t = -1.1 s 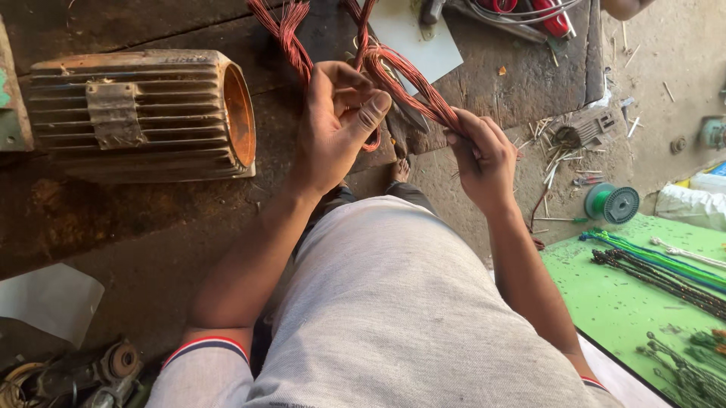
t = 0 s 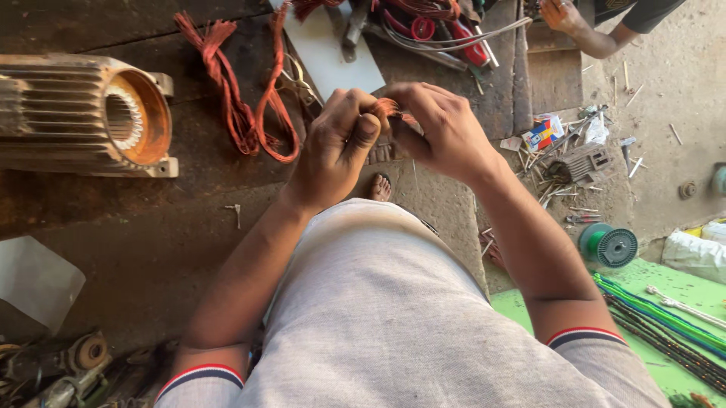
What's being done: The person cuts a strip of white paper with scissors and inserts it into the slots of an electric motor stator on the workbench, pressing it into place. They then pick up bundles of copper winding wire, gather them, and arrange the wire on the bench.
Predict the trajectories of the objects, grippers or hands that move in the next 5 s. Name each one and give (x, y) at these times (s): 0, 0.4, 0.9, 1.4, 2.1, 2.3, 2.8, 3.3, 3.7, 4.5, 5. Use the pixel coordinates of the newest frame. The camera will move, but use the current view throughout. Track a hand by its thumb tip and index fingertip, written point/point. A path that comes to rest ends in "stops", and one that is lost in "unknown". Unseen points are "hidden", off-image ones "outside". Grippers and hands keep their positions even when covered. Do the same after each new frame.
bundle of copper winding wire: (387, 111) (436, 127) (398, 123) (385, 132) (387, 151) (384, 151) (381, 151) (381, 157) (386, 155) (391, 147) (392, 148)
left hand: (381, 120)/(380, 121) (443, 143)/(425, 139) (409, 151)/(401, 133) (413, 169)/(392, 154) (412, 193)/(387, 176) (409, 196)/(383, 178) (396, 193)/(383, 181) (401, 199)/(378, 185) (410, 199)/(385, 185) (400, 189)/(390, 177) (406, 188)/(390, 174)
right hand: (390, 127)/(387, 95) (422, 136)/(427, 106) (412, 103)/(404, 73) (431, 141)/(434, 134) (413, 186)/(413, 174) (421, 180)/(422, 180) (402, 193)/(397, 178) (405, 197)/(405, 193) (419, 190)/(418, 182) (437, 174)/(428, 169) (432, 179)/(419, 172)

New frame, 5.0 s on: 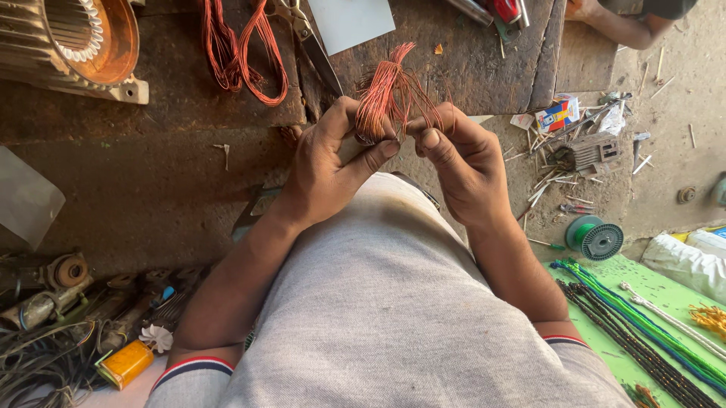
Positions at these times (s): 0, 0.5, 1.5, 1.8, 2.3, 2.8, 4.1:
left hand: (395, 146)/(378, 128) (396, 146)/(378, 126) (395, 154)/(373, 135) (390, 152)/(371, 134) (389, 151)/(371, 131) (390, 152)/(372, 133) (373, 152)/(377, 135)
right hand: (425, 140)/(412, 131) (417, 143)/(418, 132) (398, 152)/(397, 140) (402, 151)/(400, 140) (404, 153)/(403, 137) (404, 149)/(408, 141) (400, 149)/(393, 126)

